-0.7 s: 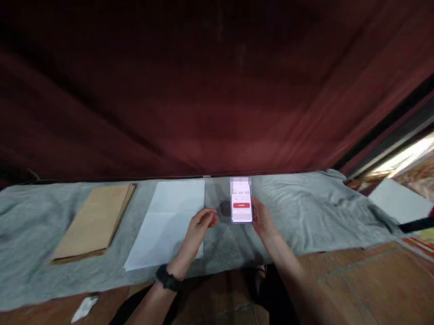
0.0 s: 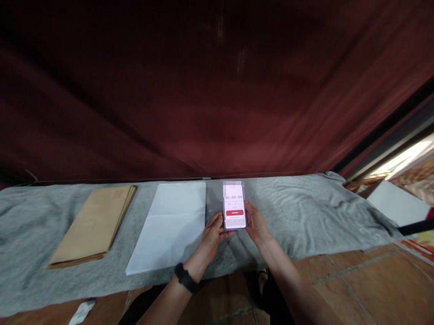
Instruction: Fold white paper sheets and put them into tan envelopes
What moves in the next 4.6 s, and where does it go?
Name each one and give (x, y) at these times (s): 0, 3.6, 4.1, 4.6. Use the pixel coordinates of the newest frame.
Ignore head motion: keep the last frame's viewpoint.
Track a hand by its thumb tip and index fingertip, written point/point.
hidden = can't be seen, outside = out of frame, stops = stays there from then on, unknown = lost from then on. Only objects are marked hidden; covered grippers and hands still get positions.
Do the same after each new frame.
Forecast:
smartphone in lavender case: (234, 205) (301, 206) (302, 207) (302, 209)
left hand: (224, 214)/(227, 214) (174, 191)/(176, 175) unknown
right hand: (241, 202)/(239, 206) (304, 205)/(302, 205) (309, 205)/(305, 206) (254, 208)/(249, 205)

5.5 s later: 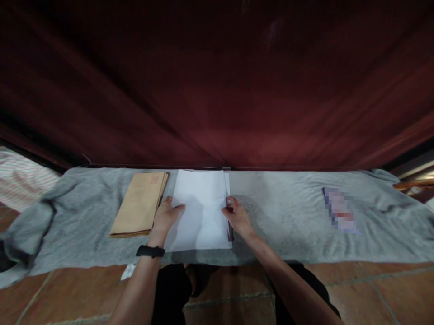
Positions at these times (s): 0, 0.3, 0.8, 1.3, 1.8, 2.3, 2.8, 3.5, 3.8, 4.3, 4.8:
white paper sheet: (199, 207) (199, 208) (197, 208) (216, 211) (271, 205) (292, 180) (290, 203) (330, 189) (318, 202) (297, 203) (317, 190)
left hand: (182, 205)/(174, 200) (181, 205)/(171, 202) (171, 202)/(169, 205) (195, 193)/(189, 190) (230, 194)/(226, 189) (247, 196)/(243, 194) (256, 216)/(255, 207) (261, 206)/(253, 197) (259, 201)/(253, 205) (256, 209)/(251, 212) (256, 201)/(249, 202)
right hand: (224, 210)/(224, 201) (225, 211)/(225, 210) (228, 212)/(225, 208) (244, 203)/(239, 203) (282, 203)/(280, 199) (305, 200)/(301, 192) (300, 209)/(296, 205) (335, 193)/(333, 191) (329, 187)/(327, 186) (313, 189)/(311, 190) (336, 186)/(336, 186)

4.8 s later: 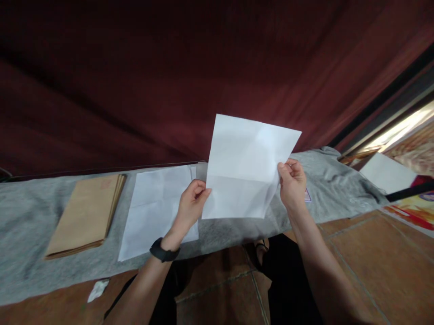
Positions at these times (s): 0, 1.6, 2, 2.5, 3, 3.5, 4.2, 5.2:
white paper sheet: (245, 169) (218, 200) (222, 200) (228, 199) (237, 201) stops
left hand: (211, 190)/(206, 192) (250, 215)/(257, 210) (247, 217)/(251, 212) (249, 218)/(255, 206) (236, 227)/(246, 216) (242, 235)/(245, 221) (235, 215)/(226, 197) (221, 236)/(232, 227)
right hand: (280, 164)/(282, 164) (245, 192)/(241, 199) (252, 194)/(242, 194) (252, 194)/(253, 195) unknown

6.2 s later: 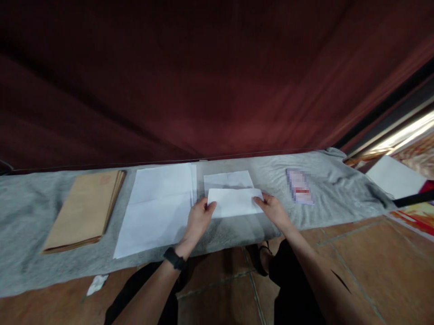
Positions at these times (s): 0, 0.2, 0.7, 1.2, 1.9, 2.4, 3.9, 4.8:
left hand: (214, 203)/(213, 209) (212, 202)/(210, 206) (214, 200)/(205, 186) (214, 199)/(215, 193) (213, 195)/(213, 189) (210, 201)/(211, 192) (207, 200)/(208, 191) (209, 201)/(211, 194)
right hand: (255, 198)/(255, 203) (252, 196)/(255, 200) (248, 191)/(252, 194) (247, 187)/(251, 190) (255, 189)/(253, 194) (255, 191)/(255, 194) (251, 188)/(255, 189) (226, 199)/(226, 186)

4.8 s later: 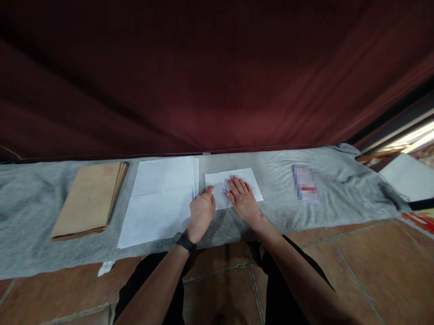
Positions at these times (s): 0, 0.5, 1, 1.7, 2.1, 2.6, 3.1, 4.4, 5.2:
left hand: (211, 196)/(213, 188) (230, 192)/(230, 180) (236, 188)/(228, 176) (226, 192)/(217, 179) (223, 193)/(216, 180) (220, 199)/(212, 185) (215, 199)/(207, 184) (235, 200)/(234, 185) (214, 194)/(210, 183)
right hand: (229, 194)/(229, 182) (230, 197)/(228, 183) (233, 188)/(232, 176) (250, 182)/(255, 171) (227, 190)/(227, 179) (247, 185)/(251, 173) (236, 192)/(237, 178) (247, 189)/(247, 177) (229, 207)/(229, 192)

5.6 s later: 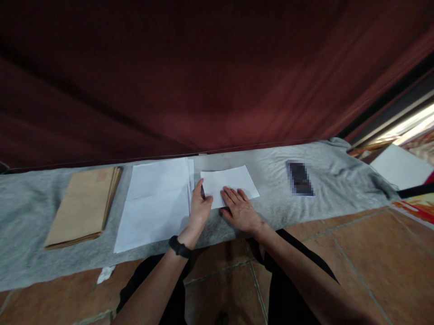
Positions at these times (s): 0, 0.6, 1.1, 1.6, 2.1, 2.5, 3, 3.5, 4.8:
white paper sheet: (229, 186) (227, 184) (228, 191) (241, 203) (250, 223) (245, 201) (228, 204) (225, 199) (224, 203)
left hand: (210, 197)/(204, 179) (209, 196)/(204, 180) (220, 192)/(218, 185) (214, 213)/(225, 208) (216, 226)/(226, 218) (209, 198)/(222, 190) (206, 215)/(225, 204) (201, 210)/(224, 200) (242, 240)/(249, 221)
right hand: (224, 210)/(221, 193) (245, 190)/(234, 185) (250, 190)/(240, 188) (253, 193)/(250, 190) (259, 217)/(255, 210) (259, 187)/(253, 183) (252, 217)/(237, 210) (245, 224)/(229, 208) (222, 190)/(219, 179)

